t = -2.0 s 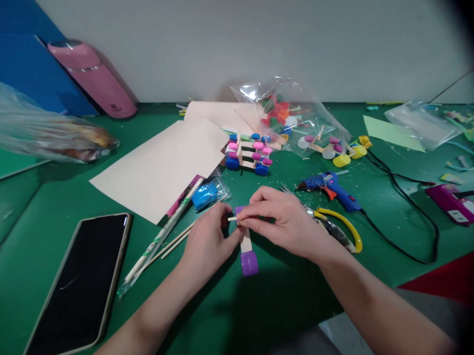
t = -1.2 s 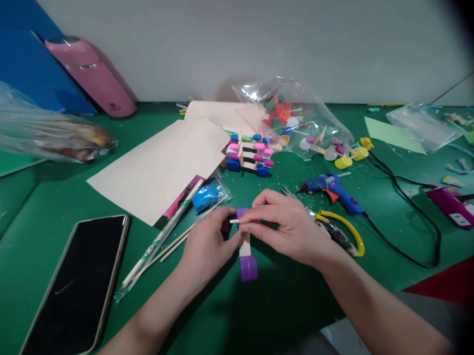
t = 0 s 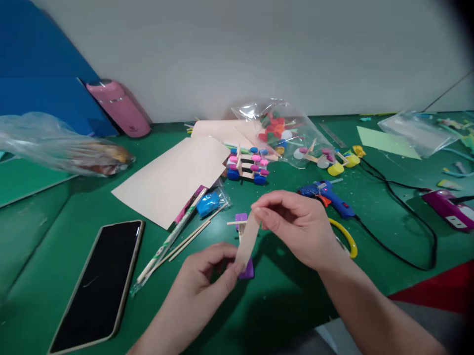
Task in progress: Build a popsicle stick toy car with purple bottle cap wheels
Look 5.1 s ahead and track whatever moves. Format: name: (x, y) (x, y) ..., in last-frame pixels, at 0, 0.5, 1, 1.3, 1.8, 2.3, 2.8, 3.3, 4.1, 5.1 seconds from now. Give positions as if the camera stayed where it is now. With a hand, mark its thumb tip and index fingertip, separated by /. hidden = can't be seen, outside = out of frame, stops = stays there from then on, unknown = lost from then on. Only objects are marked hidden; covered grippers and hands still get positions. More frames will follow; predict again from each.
beige paper strip: (248, 240) (269, 248) (277, 242) (276, 242) (276, 246) (279, 251) (275, 246) (279, 244) (260, 246) (226, 213)
scissors with red and yellow handles: (341, 235) (341, 235) (341, 235) (341, 235) (341, 235) (341, 235) (341, 235) (341, 235) (309, 228) (296, 256)
left hand: (247, 265)/(251, 269) (265, 266)/(267, 291) (274, 259)/(270, 288) (274, 258)/(271, 283) (265, 251)/(284, 271) (281, 263)/(274, 284) (265, 259)/(278, 269) (281, 260)/(282, 278) (264, 252)/(267, 272) (232, 215)/(235, 224)
right hand: (259, 213)/(253, 215) (283, 203)/(269, 200) (285, 213)/(279, 194) (287, 210)/(279, 194) (284, 223)/(272, 204) (292, 210)/(270, 209) (276, 225)/(276, 230) (287, 220)/(274, 223) (320, 240)/(313, 228) (307, 304)/(290, 260)

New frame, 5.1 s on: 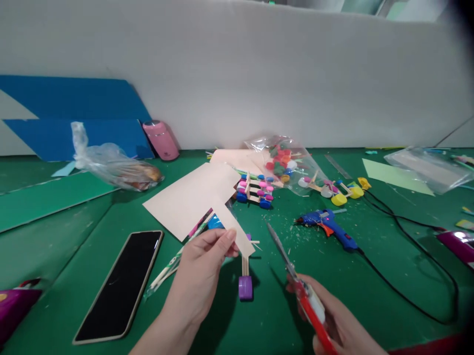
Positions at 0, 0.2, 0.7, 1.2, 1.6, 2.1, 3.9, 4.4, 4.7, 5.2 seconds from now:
beige paper strip: (234, 230) (239, 223) (245, 217) (245, 217) (246, 217) (246, 219) (249, 221) (251, 223) (251, 223) (254, 226)
scissors with red and yellow handles: (298, 284) (289, 289) (284, 287) (283, 287) (283, 288) (281, 288) hidden (280, 290) stops
left hand: (238, 232)/(240, 240) (240, 222)/(242, 232) (249, 218)/(250, 228) (251, 219)/(252, 229) (251, 220)/(252, 231) (250, 221)/(252, 231) (253, 223)/(255, 235) (255, 225)/(257, 236) (256, 226)/(256, 238) (259, 229)/(257, 243)
right hand: (300, 327)/(288, 284) (288, 291)/(275, 291) (284, 286)/(269, 296) (284, 284)/(268, 299) (277, 284)/(268, 300) (277, 288)/(267, 301) unknown

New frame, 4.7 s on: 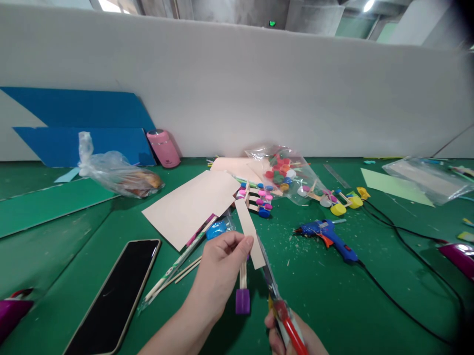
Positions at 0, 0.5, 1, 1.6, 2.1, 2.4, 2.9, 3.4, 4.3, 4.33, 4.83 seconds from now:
beige paper strip: (250, 234) (253, 237) (255, 242) (256, 245) (260, 250) (262, 252) (263, 255) (266, 259) (266, 263) stops
left hand: (255, 237)/(255, 250) (258, 240)/(256, 254) (258, 244)/(254, 261) (260, 247)/(256, 266) (265, 250)/(258, 271) (267, 252)/(260, 277) (268, 256)/(263, 279) (271, 258)/(265, 282) (271, 266)/(260, 287) (270, 266)/(260, 287) (275, 271)/(269, 291)

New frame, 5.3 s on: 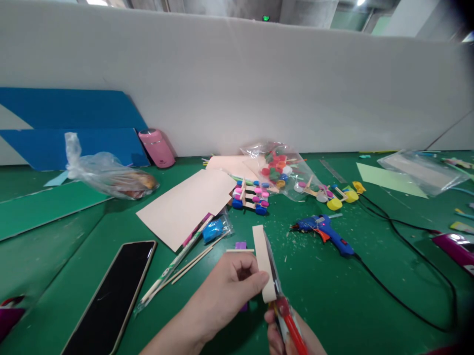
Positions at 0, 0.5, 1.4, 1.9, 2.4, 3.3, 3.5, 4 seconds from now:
beige paper strip: (264, 267) (269, 276) (269, 287) (210, 278) (219, 303) (224, 305) (221, 306) (180, 281)
stick toy car with purple wheels: (241, 249) (241, 249) (241, 249) (241, 249) (231, 275) (243, 275) stops
scissors with red and yellow handles: (281, 302) (283, 301) (300, 279) (312, 276) (313, 287) stops
left hand: (272, 274)/(262, 291) (276, 278)/(265, 296) (277, 289)/(259, 307) (216, 281)/(214, 299) (224, 302)/(231, 309) (228, 307)/(232, 322) (222, 309)/(229, 316) (186, 289)/(189, 299)
right hand: (275, 298)/(265, 322) (275, 298)/(273, 324) (293, 298)/(291, 281) (315, 285)/(316, 268) (239, 291)/(238, 270) (248, 289)/(247, 264) (248, 288)/(249, 265) (268, 246)/(269, 240)

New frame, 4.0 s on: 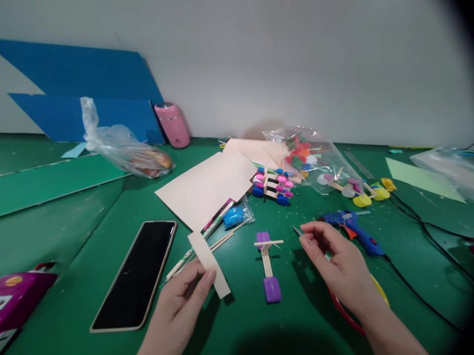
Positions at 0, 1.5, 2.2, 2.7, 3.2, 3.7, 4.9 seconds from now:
beige paper strip: (210, 264) (227, 220) (242, 211) (244, 215) (246, 216) (247, 216) (252, 215)
blue hot glue gun: (350, 223) (404, 237) (334, 263) (328, 266) (325, 266) (329, 265) (315, 262)
left hand: (217, 273)/(219, 283) (229, 237)/(234, 232) (257, 239)/(261, 231) (256, 246)/(260, 237) (256, 248)/(258, 241) (259, 247)/(261, 242) (261, 245)/(268, 243)
right hand: (304, 238)/(302, 231) (414, 251)/(400, 250) (344, 294)/(324, 277) (343, 301)/(323, 279) (338, 294)/(323, 283) (343, 297)/(329, 284) (328, 287)/(320, 287)

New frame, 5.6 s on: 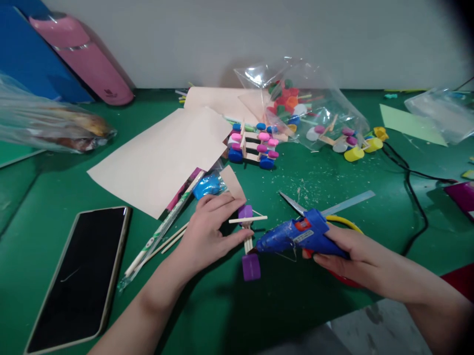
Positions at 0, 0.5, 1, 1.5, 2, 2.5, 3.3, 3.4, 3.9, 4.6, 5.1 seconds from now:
beige paper strip: (234, 185) (237, 188) (241, 200) (238, 192) (236, 188) stops

